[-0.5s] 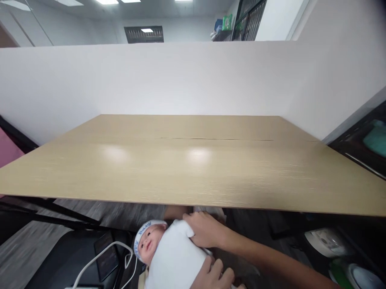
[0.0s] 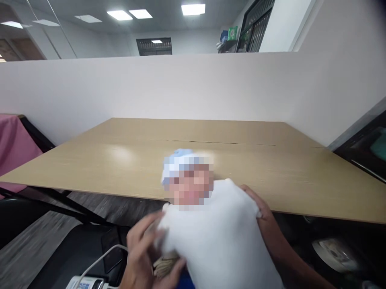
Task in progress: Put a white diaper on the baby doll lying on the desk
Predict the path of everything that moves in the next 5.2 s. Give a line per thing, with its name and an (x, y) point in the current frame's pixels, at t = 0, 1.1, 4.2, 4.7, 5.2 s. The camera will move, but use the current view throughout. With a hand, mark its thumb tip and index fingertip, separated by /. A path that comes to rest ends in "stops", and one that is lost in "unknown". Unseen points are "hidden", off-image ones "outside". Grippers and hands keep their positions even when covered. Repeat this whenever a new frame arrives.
baby doll in white outfit: (226, 249) (211, 177) (204, 137) stops
right hand: (238, 212)/(230, 197) (236, 173)/(236, 171) unknown

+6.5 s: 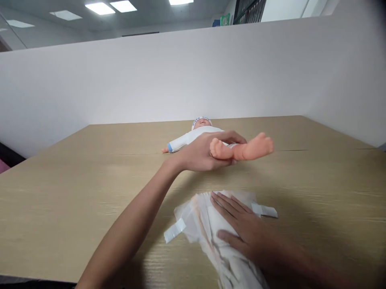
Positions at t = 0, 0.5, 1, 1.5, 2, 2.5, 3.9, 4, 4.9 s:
baby doll in white outfit: (206, 133) (215, 127) (205, 137) (208, 147) (206, 148) (206, 147) (208, 159) stops
white diaper: (221, 237) (215, 209) (211, 184) (211, 184) (211, 184) (211, 184) (209, 169) (209, 169) (210, 176)
left hand: (233, 160)/(248, 147) (223, 137)/(234, 124) (227, 152)/(237, 137) (198, 188)/(205, 175) (181, 192)/(200, 187) (196, 194)/(202, 185) unknown

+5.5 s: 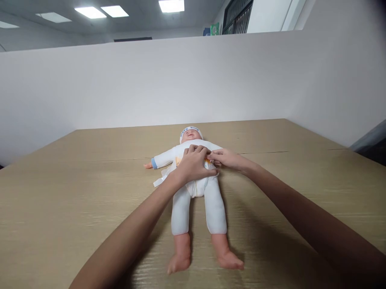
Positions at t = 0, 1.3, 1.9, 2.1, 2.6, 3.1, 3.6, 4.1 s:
left hand: (216, 171)/(211, 158) (161, 174)/(153, 182) (181, 154)/(179, 155) (182, 156)/(178, 162) (191, 209)/(188, 213) (195, 193)/(182, 199) (193, 194)/(184, 197) (190, 190)/(179, 179)
right hand: (205, 156)/(217, 161) (179, 166)/(186, 164) (183, 157)/(191, 163) (188, 155)/(190, 157) (204, 208)/(206, 212) (203, 197)/(205, 200) (199, 202)/(203, 200) (205, 189)/(212, 187)

